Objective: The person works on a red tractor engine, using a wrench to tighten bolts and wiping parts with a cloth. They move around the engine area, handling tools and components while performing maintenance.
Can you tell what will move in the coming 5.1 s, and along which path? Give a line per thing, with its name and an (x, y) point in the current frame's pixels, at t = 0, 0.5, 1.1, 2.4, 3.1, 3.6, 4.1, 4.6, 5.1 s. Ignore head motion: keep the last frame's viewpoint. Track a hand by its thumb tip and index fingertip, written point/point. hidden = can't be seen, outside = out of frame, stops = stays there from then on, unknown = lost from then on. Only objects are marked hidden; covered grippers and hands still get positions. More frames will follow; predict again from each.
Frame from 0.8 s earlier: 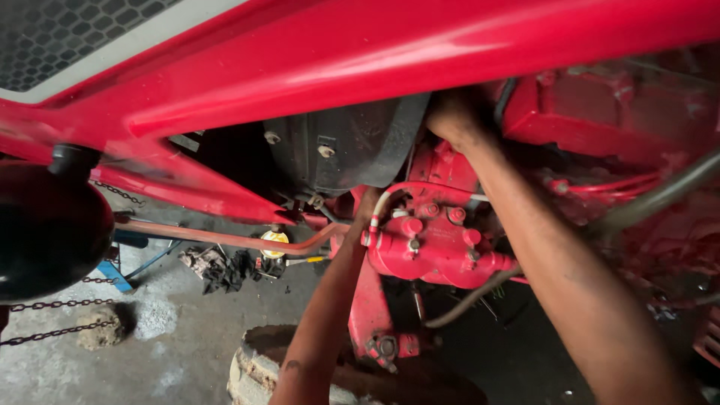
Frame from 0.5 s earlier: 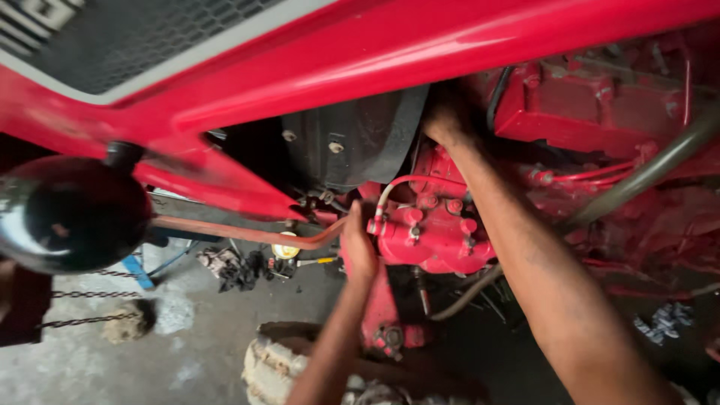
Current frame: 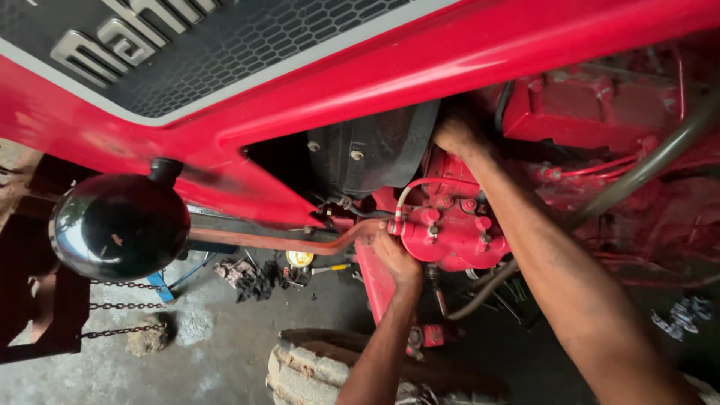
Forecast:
left hand: (403, 232)/(384, 222) (401, 227)/(386, 216) (397, 223)/(381, 211) (419, 202)/(422, 190) (422, 200)/(427, 195) (410, 211)/(423, 195) (416, 205)/(416, 185) (412, 191)/(418, 182) (406, 194)/(411, 191)
right hand: (423, 120)/(425, 105) (423, 126)/(425, 117) (419, 131)/(436, 125) (429, 122)/(424, 105) (420, 148)/(426, 131) (428, 141)/(436, 143) (436, 154)/(438, 135) (418, 112)/(418, 101) (420, 102)/(421, 88)

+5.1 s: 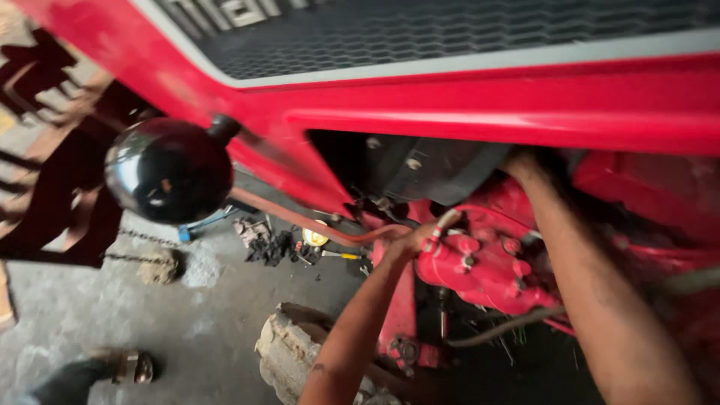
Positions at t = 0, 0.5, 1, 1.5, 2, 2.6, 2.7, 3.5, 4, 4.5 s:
silver metal wrench: hidden hidden hidden hidden hidden (582, 226) (654, 314) outside hidden hidden
left hand: (441, 216)/(446, 213) (406, 239)/(423, 228) (458, 254)/(425, 233) (456, 251)/(426, 232) (459, 243)/(428, 225) (452, 262)/(421, 237) (442, 291)/(409, 259) outside outside outside
right hand: (485, 131)/(490, 117) (482, 132)/(490, 118) (481, 133)/(492, 117) (482, 139)/(496, 120) (478, 136)/(485, 117) (637, 285)/(638, 278) outside/(718, 384) outside outside outside

